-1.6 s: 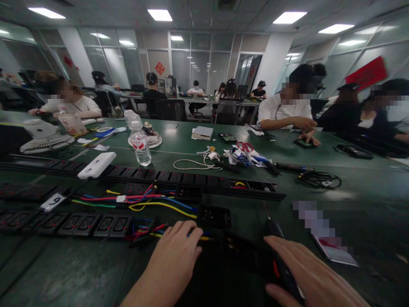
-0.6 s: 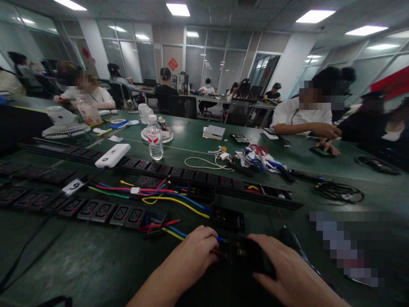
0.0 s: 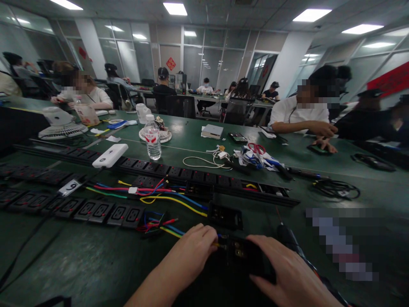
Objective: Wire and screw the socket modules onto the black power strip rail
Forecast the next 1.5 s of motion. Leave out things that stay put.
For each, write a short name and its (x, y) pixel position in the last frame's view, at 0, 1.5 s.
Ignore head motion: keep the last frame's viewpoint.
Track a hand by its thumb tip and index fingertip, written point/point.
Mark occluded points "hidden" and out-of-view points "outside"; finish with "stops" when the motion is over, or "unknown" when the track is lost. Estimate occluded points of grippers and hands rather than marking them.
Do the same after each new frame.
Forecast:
right hand: (261, 272)/(246, 241) (253, 279)/(240, 240)

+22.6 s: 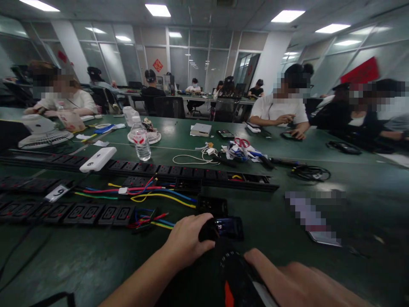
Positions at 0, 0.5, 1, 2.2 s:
black and orange cordless drill: hidden hidden (239, 295) (302, 221)
left hand: (211, 242)/(213, 219) (208, 239)/(212, 221) (208, 239)/(213, 223) (183, 251)/(189, 248)

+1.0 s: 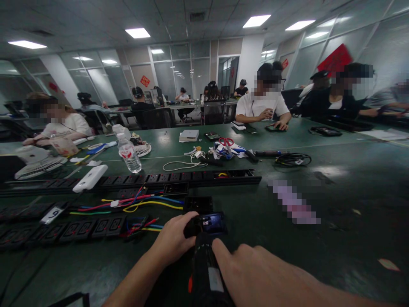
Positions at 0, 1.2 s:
black and orange cordless drill: (210, 275) (266, 203)
left hand: (195, 236)/(199, 220) (173, 251)/(179, 247)
right hand: (238, 279)/(217, 263) (253, 208)/(244, 211)

